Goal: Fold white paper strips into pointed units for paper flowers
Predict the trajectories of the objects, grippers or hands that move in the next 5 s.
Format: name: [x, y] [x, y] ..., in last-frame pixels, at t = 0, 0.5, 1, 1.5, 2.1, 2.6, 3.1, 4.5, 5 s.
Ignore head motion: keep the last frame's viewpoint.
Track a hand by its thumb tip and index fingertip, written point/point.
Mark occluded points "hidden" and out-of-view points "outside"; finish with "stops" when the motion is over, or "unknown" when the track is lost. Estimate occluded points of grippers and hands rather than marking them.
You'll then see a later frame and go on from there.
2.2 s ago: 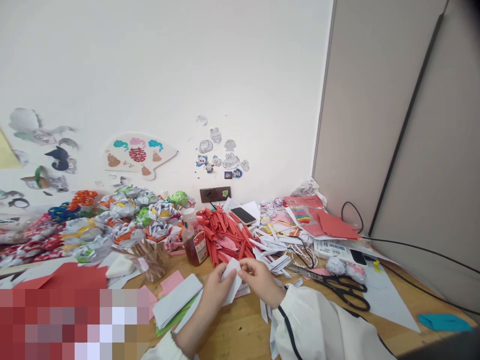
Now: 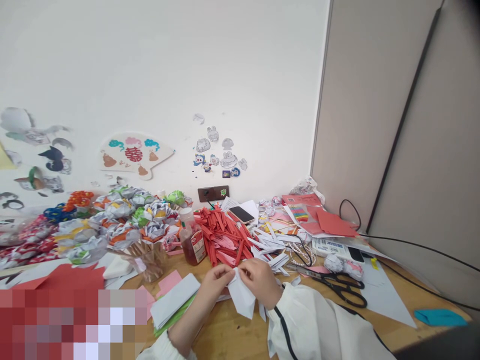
white paper strip: [241, 295] [238, 294] [241, 288] [242, 295] [242, 295] [240, 298] [241, 305] [230, 269] [235, 267]
left hand: [238, 271]/[233, 277] [235, 267]/[234, 274] [236, 268]/[234, 278] [239, 275]/[235, 283] [240, 277]/[236, 285] [239, 277]/[231, 288] [241, 284]/[233, 292] [225, 261]/[223, 264] [226, 261]/[226, 260]
right hand: [241, 270]/[239, 275] [237, 274]/[232, 275] [238, 269]/[238, 270] [236, 274]/[240, 276] [235, 275]/[241, 278] [236, 276]/[240, 279] [235, 281]/[237, 283] [240, 278]/[237, 271] [244, 265]/[244, 266]

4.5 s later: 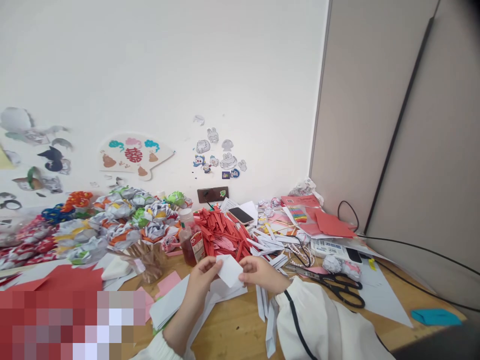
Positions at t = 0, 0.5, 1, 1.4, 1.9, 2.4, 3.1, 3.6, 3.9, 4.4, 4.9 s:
white paper strip: [229, 270] [234, 268] [235, 270] [234, 269] [234, 273] [237, 280] [238, 281] [240, 283] [235, 283] [231, 263] [234, 263]
left hand: [225, 261]/[223, 265] [226, 262]/[226, 260] [229, 266]/[229, 264] [227, 264]/[228, 261] [229, 264]/[229, 268] [238, 275]/[236, 278] [239, 274]/[233, 282] [239, 280]/[234, 287] [238, 278]/[237, 283] [230, 263]/[225, 261] [226, 262]/[226, 259]
right hand: [239, 279]/[237, 272] [244, 266]/[244, 267] [243, 266]/[240, 265] [244, 263]/[241, 259] [244, 264]/[239, 266] [239, 274]/[237, 276] [241, 274]/[239, 275] [245, 273]/[240, 275] [241, 268]/[237, 265] [239, 269]/[240, 269] [245, 261]/[241, 258]

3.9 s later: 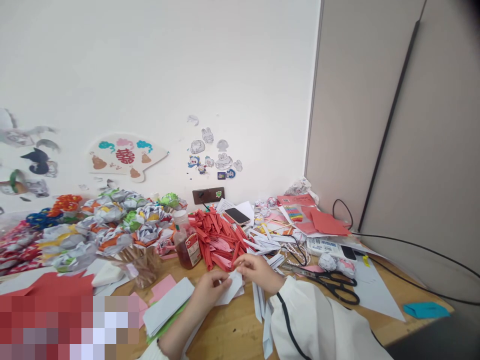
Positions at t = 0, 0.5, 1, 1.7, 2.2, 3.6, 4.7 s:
white paper strip: [231, 285] [227, 265] [230, 265] [229, 274] [233, 276] [228, 269] [235, 269]
left hand: [234, 280]/[233, 285] [226, 265]/[221, 263] [222, 264]/[222, 261] [231, 269]/[228, 269] [232, 269]/[226, 273] [232, 272]/[228, 270] [230, 271]/[229, 274]

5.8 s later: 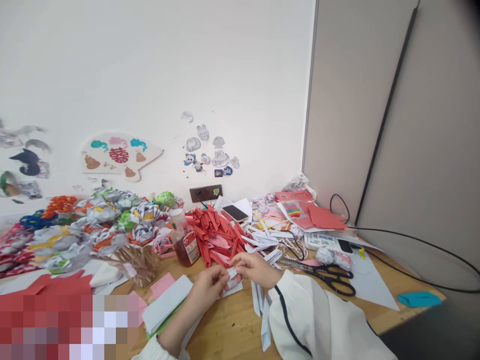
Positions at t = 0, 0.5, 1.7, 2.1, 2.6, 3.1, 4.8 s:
white paper strip: [232, 273] [233, 273] [261, 236] hidden hidden hidden hidden
bunch of folded white paper units: [257, 298] [257, 298] [257, 298] [256, 305] [254, 242] hidden hidden
folded white paper unit: [265, 325] [265, 325] [265, 325] [265, 325] [265, 325] [264, 325] [250, 237]
left hand: [232, 275]/[229, 284] [232, 273]/[227, 282] [226, 297]/[228, 272] [224, 297]/[227, 275] [223, 295]/[227, 275] [221, 292]/[225, 274] [221, 293]/[226, 281]
right hand: [235, 270]/[229, 267] [241, 264]/[236, 259] [262, 239]/[259, 233] [263, 309]/[248, 303] [255, 244]/[252, 244] [267, 335]/[253, 330] [253, 242]/[254, 238]

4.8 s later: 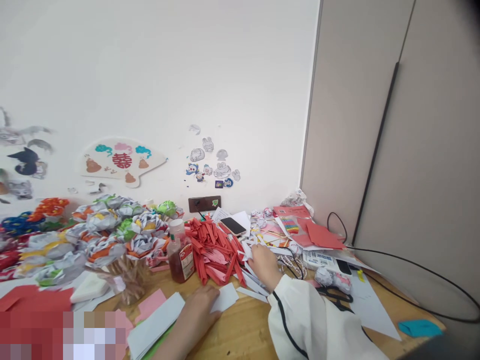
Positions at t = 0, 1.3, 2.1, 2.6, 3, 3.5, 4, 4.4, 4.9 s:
white paper strip: [225, 298] [225, 298] [223, 300] [228, 303] [230, 304] [238, 320] [236, 307] [232, 298] [231, 299]
bunch of folded white paper units: [253, 288] [249, 283] [240, 228] [233, 271] [229, 267] [231, 267] stops
left hand: [217, 313]/[222, 300] [217, 313]/[222, 300] [216, 313]/[223, 297] [221, 313]/[231, 296] [218, 319]/[230, 302] [226, 339]/[241, 312] unknown
right hand: [252, 258]/[253, 254] [251, 294]/[252, 278] [244, 235]/[244, 225] [245, 287]/[238, 281] [239, 285]/[232, 281] [239, 291]/[231, 290] [237, 309]/[232, 297] [240, 293]/[235, 290] [238, 294]/[229, 295]

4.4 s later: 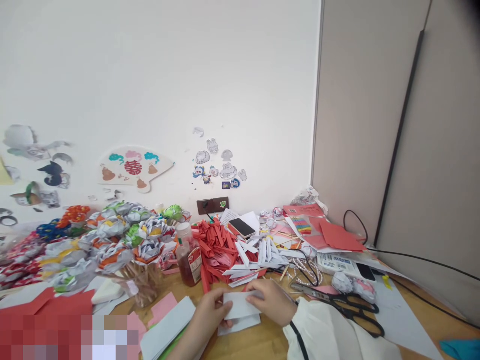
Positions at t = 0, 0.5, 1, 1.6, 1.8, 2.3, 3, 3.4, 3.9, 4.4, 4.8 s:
white paper strip: [241, 305] [240, 308] [238, 301] [241, 308] [243, 305] [243, 311] [245, 311] [242, 307] [242, 308] [243, 318] [241, 312]
left hand: [237, 299]/[235, 301] [232, 283]/[232, 300] [239, 296]/[234, 289] [237, 287]/[231, 300] [242, 292]/[241, 291] [239, 288]/[244, 290] [240, 288]/[238, 299] [237, 285]/[235, 297] [240, 289]/[239, 302] [243, 293]/[238, 309] [246, 295]/[249, 316]
right hand: [251, 299]/[245, 296] [248, 301]/[238, 301] [241, 317]/[237, 310] [236, 301]/[238, 307] [240, 295]/[240, 307] [239, 296]/[243, 309] [235, 297]/[236, 308] [238, 296]/[234, 311] [239, 296]/[240, 308] [242, 291]/[243, 297] [243, 286]/[249, 294]

